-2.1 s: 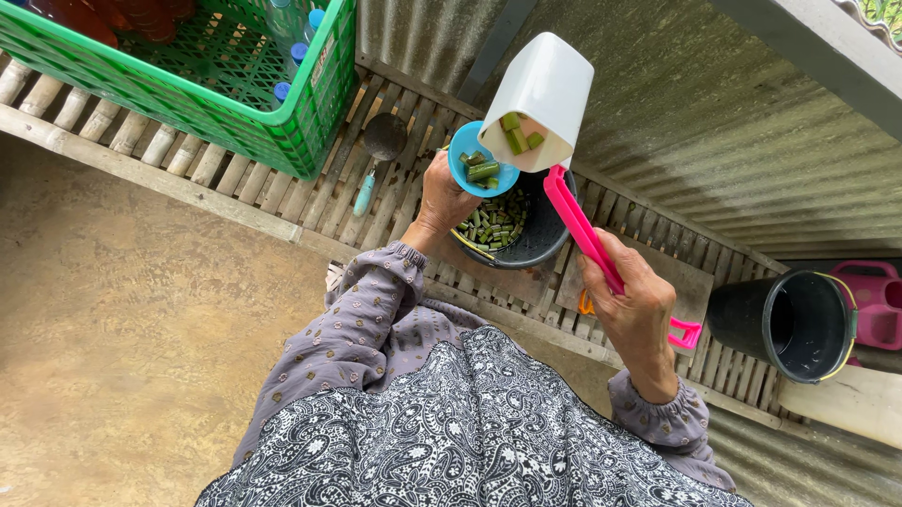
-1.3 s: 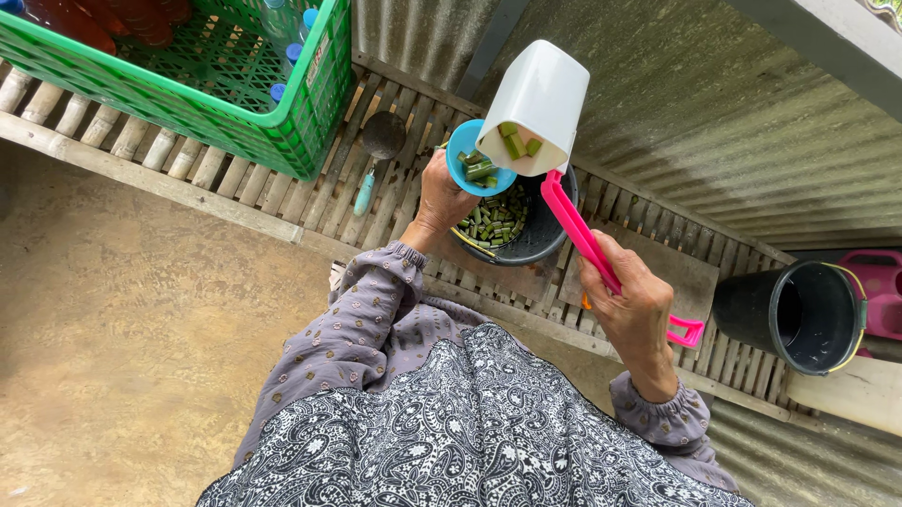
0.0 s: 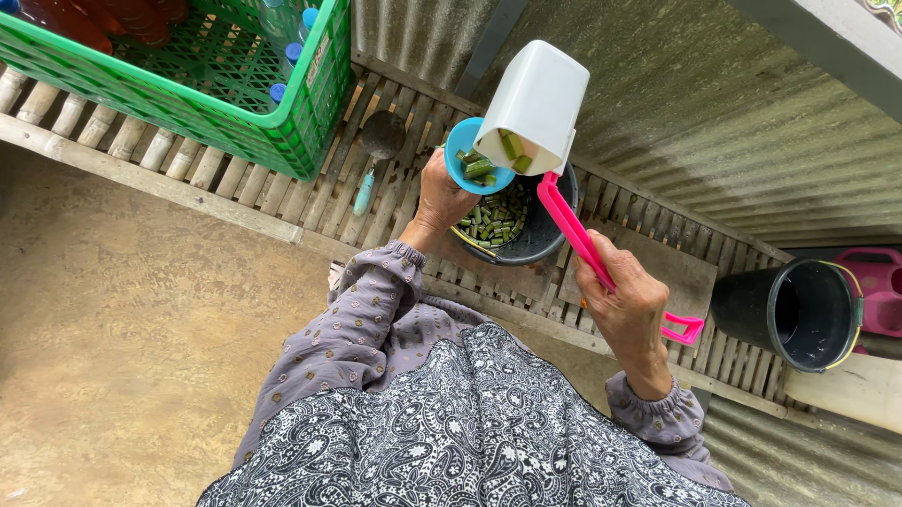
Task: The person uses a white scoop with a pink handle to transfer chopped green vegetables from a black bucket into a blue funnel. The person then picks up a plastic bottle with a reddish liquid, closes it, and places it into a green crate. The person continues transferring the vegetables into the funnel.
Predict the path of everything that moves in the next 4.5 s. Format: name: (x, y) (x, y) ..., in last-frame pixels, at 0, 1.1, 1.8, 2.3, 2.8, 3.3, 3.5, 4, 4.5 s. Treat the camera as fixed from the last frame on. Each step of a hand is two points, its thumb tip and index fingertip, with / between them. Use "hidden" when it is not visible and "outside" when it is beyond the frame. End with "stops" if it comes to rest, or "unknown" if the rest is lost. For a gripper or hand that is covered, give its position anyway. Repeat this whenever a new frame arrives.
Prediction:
white scoop with pink handle: (540, 139) (530, 207) (509, 208) (533, 202) (573, 138) (514, 134) (514, 137) (520, 138) (524, 140)
blue plastic funnel: (481, 156) (461, 168) (461, 173) (468, 167) (475, 163) (478, 163) stops
left hand: (494, 176)/(487, 167) (483, 191)/(473, 176) (485, 196)/(473, 179) (488, 187)/(474, 169) (490, 183)/(481, 166) (492, 183)/(485, 171) stops
right hand: (578, 259)/(593, 232) (548, 241)/(552, 244) (516, 236)/(519, 235) (560, 249)/(555, 246) (621, 264)/(619, 238) (566, 254)/(579, 222) (564, 256)/(577, 224) stops

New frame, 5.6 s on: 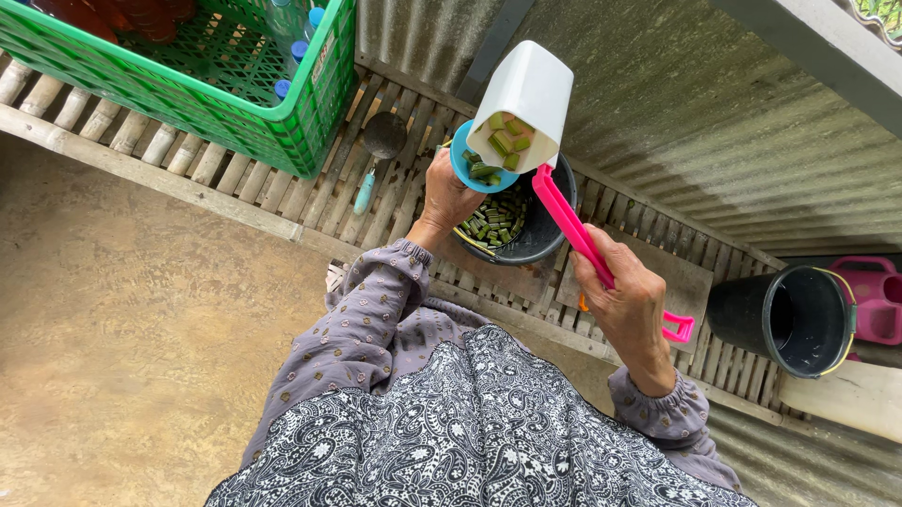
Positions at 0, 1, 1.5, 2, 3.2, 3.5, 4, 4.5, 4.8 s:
white scoop with pink handle: (530, 137) (531, 139) (535, 138) (536, 141) (535, 140) (538, 142) (540, 142) (555, 180) (521, 206)
blue plastic funnel: (485, 156) (484, 158) (484, 158) (485, 160) (484, 160) (486, 160) (485, 162) (466, 165) (453, 172)
left hand: (498, 173)/(493, 171) (497, 175)/(489, 173) (499, 176)/(490, 173) (498, 177)/(488, 175) (498, 176)/(489, 176) (499, 177)/(491, 175) (498, 179)/(493, 173) (491, 190)/(477, 172) (483, 199)/(470, 173)
right hand: (575, 256)/(588, 226) (574, 257)/(588, 228) (578, 257)/(592, 229) (578, 259)/(593, 230) (578, 258)/(593, 229) (578, 259)/(594, 231) (584, 261)/(596, 231) (576, 238)/(579, 228) (533, 234)/(538, 237)

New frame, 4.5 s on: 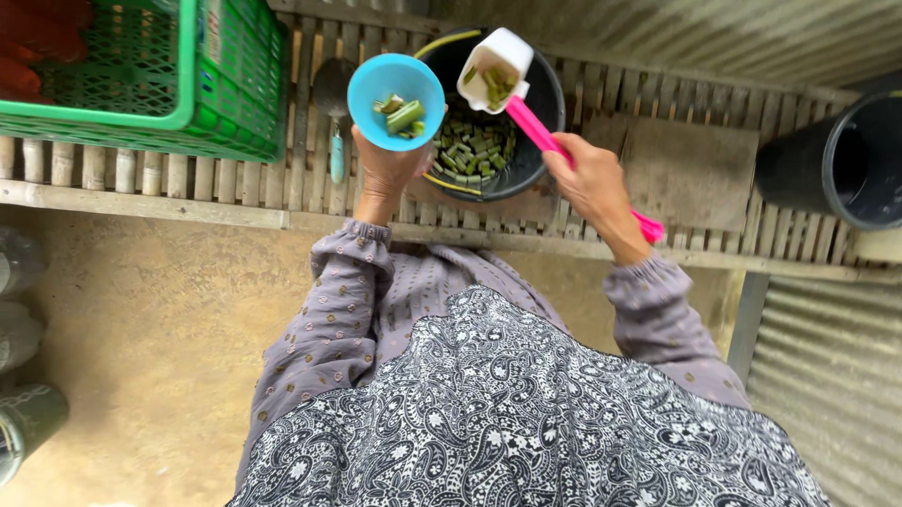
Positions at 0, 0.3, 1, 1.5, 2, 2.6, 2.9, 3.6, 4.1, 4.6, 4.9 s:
white scoop with pink handle: (505, 87) (486, 125) (489, 127) (542, 75) (500, 62) (484, 65) (482, 67) (478, 62) (473, 72) (481, 69) (485, 67)
blue plastic funnel: (396, 101) (387, 114) (394, 112) (423, 114) (434, 106) stops
left hand: (434, 122)/(412, 106) (431, 134)/(406, 108) (438, 133)/(409, 101) (449, 132)/(432, 107) (454, 129)/(442, 113) (454, 130)/(445, 122) (454, 128)/(446, 122) (457, 131)/(445, 123) (453, 129)/(443, 119) (453, 128)/(440, 114) (454, 128)/(440, 111)
right hand: (544, 150)/(547, 137) (507, 154)/(514, 155) (514, 158)/(516, 156) (603, 190)/(597, 167) (578, 205)/(584, 165) (560, 202)/(573, 162) (559, 204)/(572, 165) (557, 201)/(568, 162) (554, 206)/(565, 168) (559, 206)/(570, 169) (563, 207)/(575, 169)

